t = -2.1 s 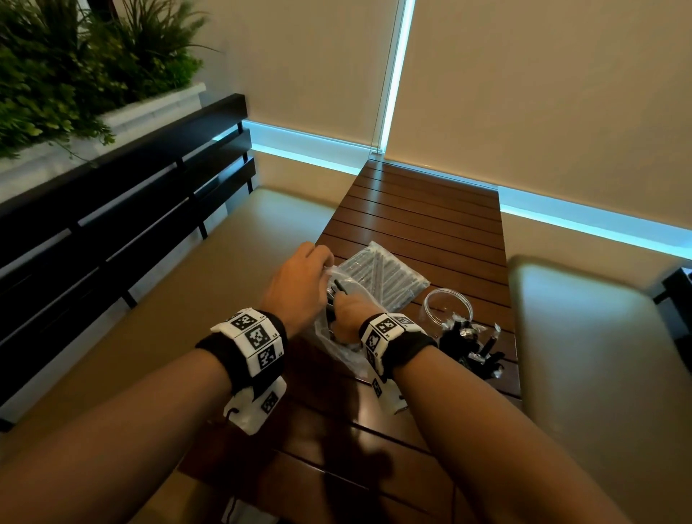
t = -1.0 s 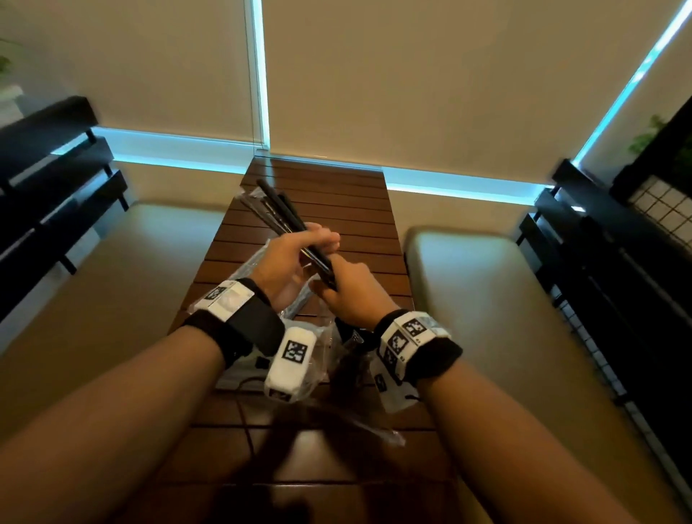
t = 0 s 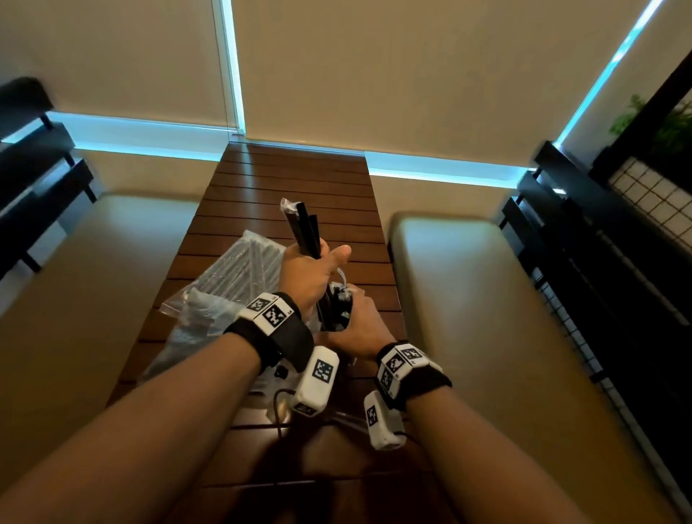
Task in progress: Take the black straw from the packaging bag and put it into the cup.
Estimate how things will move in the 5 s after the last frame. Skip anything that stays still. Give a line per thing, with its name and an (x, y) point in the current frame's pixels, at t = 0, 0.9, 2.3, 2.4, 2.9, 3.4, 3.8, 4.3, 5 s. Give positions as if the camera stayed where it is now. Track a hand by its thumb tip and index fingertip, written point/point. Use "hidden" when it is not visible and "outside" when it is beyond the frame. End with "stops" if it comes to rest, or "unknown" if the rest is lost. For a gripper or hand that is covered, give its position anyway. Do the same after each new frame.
clear plastic packaging bag: (200, 335) (200, 335) (200, 335) (207, 341) (241, 348) (220, 354) (199, 367) (206, 364) (191, 367)
left hand: (345, 250)/(327, 260) (347, 310)/(346, 282) (318, 335)/(316, 301) (312, 346)/(297, 306) (244, 303)/(247, 306) (226, 297)/(233, 290) (193, 321)/(204, 306) (191, 313)/(200, 305) (198, 300)/(203, 299)
right hand: (310, 338)/(341, 292) (329, 326)/(342, 295) (319, 311)/(339, 275) (312, 295)/(332, 264) (273, 323)/(274, 335) (228, 348)/(243, 329) (218, 356)/(223, 353) (222, 381)/(230, 367) (223, 333)/(220, 324)

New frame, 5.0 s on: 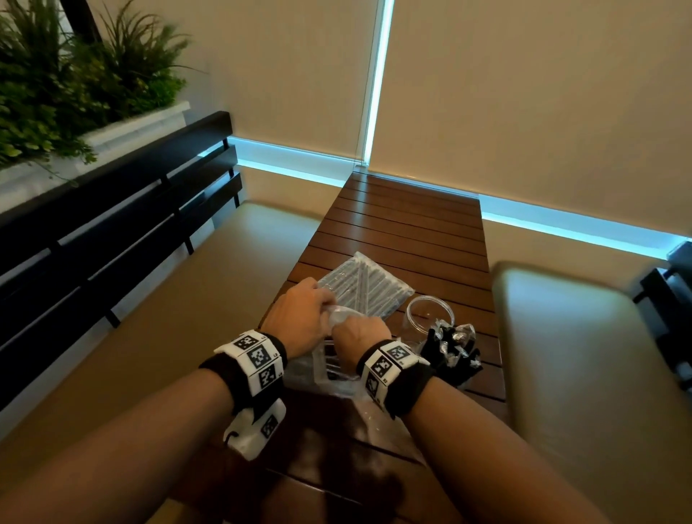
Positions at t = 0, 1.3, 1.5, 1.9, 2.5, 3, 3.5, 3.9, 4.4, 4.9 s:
clear plastic packaging bag: (319, 362) (319, 344) stops
bundle of wrapped black straws: (330, 351) (397, 252) (410, 268) (409, 271) (451, 286) (437, 304) (458, 312) hidden hidden hidden
left hand: (333, 305)/(336, 306) (419, 259)/(389, 280) (428, 282)/(403, 294) (445, 274)/(421, 287) (483, 293)/(460, 301) (467, 320)/(449, 324) (485, 316)/(474, 267) (475, 344)/(464, 314) (478, 355)/(460, 316) (411, 345)/(388, 325)
right hand: (341, 340)/(339, 331) (459, 231)/(449, 235) (458, 199)/(437, 213) (473, 254)/(470, 249) (413, 365)/(439, 327) (424, 360)/(448, 334) (423, 360)/(451, 327) (429, 355)/(449, 324) (429, 357)/(448, 322) (414, 333)/(420, 308)

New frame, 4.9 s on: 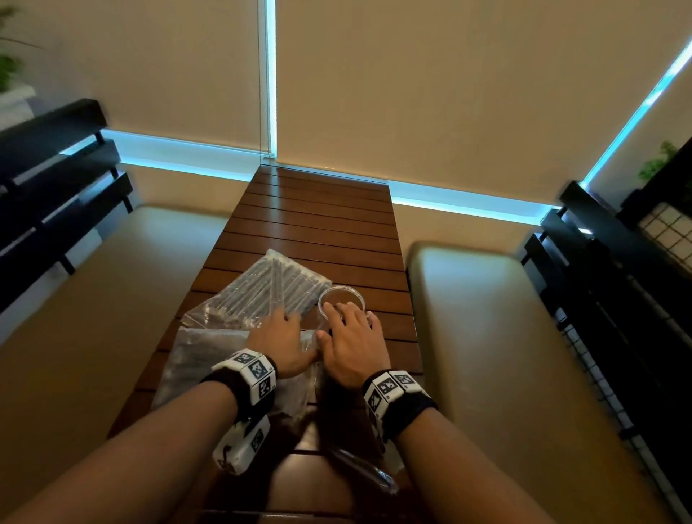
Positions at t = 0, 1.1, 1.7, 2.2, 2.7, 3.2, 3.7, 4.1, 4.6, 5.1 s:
clear plastic packaging bag: (211, 362) (242, 349) (219, 358) (220, 355) (225, 360) (262, 346) (218, 347) stops
bundle of wrapped black straws: hidden hidden hidden hidden (247, 335) (320, 263) (291, 248) (316, 258) (327, 266) (322, 261)
left hand: (321, 340)/(297, 323) (251, 290)/(251, 293) (225, 303)/(223, 294) (225, 297)/(223, 292) (239, 290)/(243, 290) (273, 313)/(272, 317) (321, 241)/(322, 267) (320, 277)/(304, 278) (344, 281)/(342, 284) (353, 268)/(335, 277)
right hand: (320, 329)/(326, 301) (250, 326)/(250, 334) (241, 341)/(245, 325) (246, 348)/(251, 333) (261, 335)/(253, 325) (356, 282)/(354, 275) (289, 307)/(288, 289) (329, 173)/(316, 181) (331, 216)/(314, 210) (318, 365)/(356, 310)

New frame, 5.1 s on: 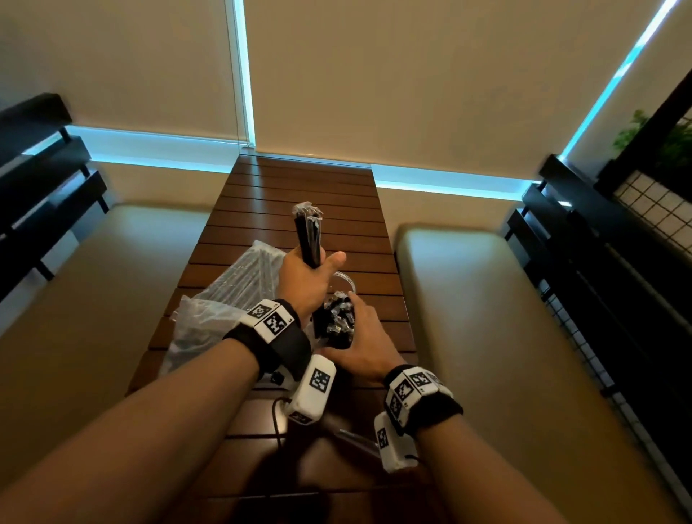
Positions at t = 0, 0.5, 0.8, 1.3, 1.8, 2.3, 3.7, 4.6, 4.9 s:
clear plastic packaging bag: (205, 335) (205, 335) (205, 335) (205, 335) (205, 335) (205, 335) (196, 364) (134, 392) (183, 377)
bundle of wrapped black straws: (310, 246) (317, 266) (315, 262) (340, 281) hidden hidden hidden hidden hidden
left hand: (341, 252)/(324, 262) (348, 269)/(332, 283) (347, 270)/(332, 284) (363, 284)/(347, 268) (367, 302)/(357, 278) (363, 314)/(344, 284) (214, 319)/(219, 300) (184, 335)/(190, 317) (211, 303)/(213, 306)
right hand: (313, 349)/(347, 294) (316, 344)/(344, 303) (325, 342)/(347, 300) (326, 344)/(347, 301) (324, 346)/(348, 300) (331, 344)/(347, 298) (232, 333)/(236, 329) (223, 350)/(222, 340) (240, 347)/(238, 331)

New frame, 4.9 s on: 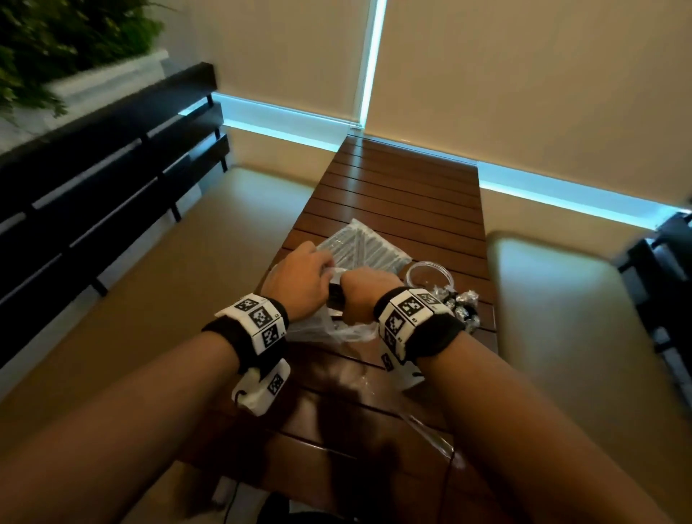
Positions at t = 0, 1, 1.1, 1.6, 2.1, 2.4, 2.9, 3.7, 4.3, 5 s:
clear plastic packaging bag: (322, 324) (336, 320) (336, 320) (336, 320) (336, 320) (336, 320) (336, 320) (336, 320) (336, 320) (324, 312)
bundle of wrapped black straws: (336, 295) (416, 241) (409, 232) (432, 251) (442, 238) (436, 237) (454, 282) hidden hidden hidden
left hand: (331, 267)/(331, 270) (454, 219)/(436, 235) (450, 220)/(423, 240) (460, 254)/(442, 264) (472, 230)/(463, 248) (463, 231)/(457, 245) (474, 287)/(464, 295) (493, 302)/(478, 265) (476, 316)/(459, 282) (363, 301)/(358, 289)
right hand: (347, 313)/(348, 298) (402, 294)/(405, 280) (438, 258)/(434, 251) (494, 230)/(478, 218) (424, 336)/(461, 298) (426, 326)/(461, 303) (425, 333)/(461, 305) (426, 332)/(456, 304) (433, 332)/(460, 306) (439, 294)/(468, 277)

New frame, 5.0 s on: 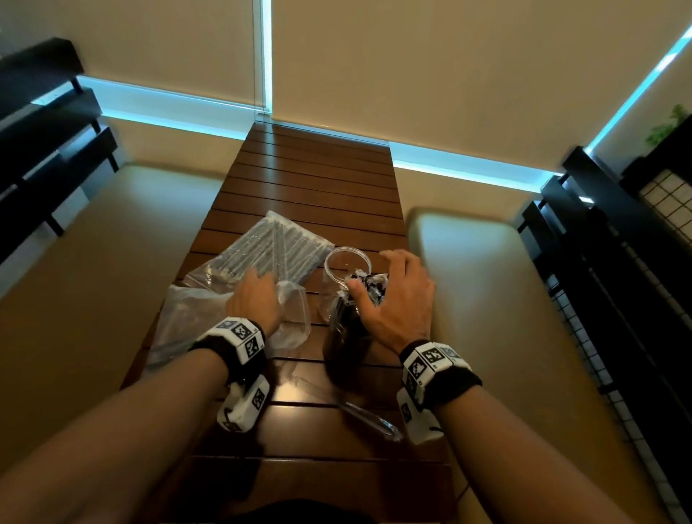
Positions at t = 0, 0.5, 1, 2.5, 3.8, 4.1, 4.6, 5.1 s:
clear plastic packaging bag: (216, 322) (233, 334) (203, 339) (255, 372) stops
bundle of wrapped black straws: hidden hidden hidden (275, 188) (318, 212) (312, 220) (312, 224) (319, 233)
left hand: (279, 297)/(274, 285) (237, 292)/(255, 278) (203, 301)/(221, 284) (318, 191)/(320, 200) (346, 222)/(345, 224) (341, 235)/(342, 230) (335, 242)/(341, 233) (339, 254)/(342, 246)
right hand: (349, 280)/(377, 258) (258, 316)/(253, 305) (242, 335)/(246, 324) (287, 267)/(292, 226) (332, 320)/(374, 274) (329, 316)/(374, 275) (344, 311)/(369, 284) (348, 304)/(370, 284)

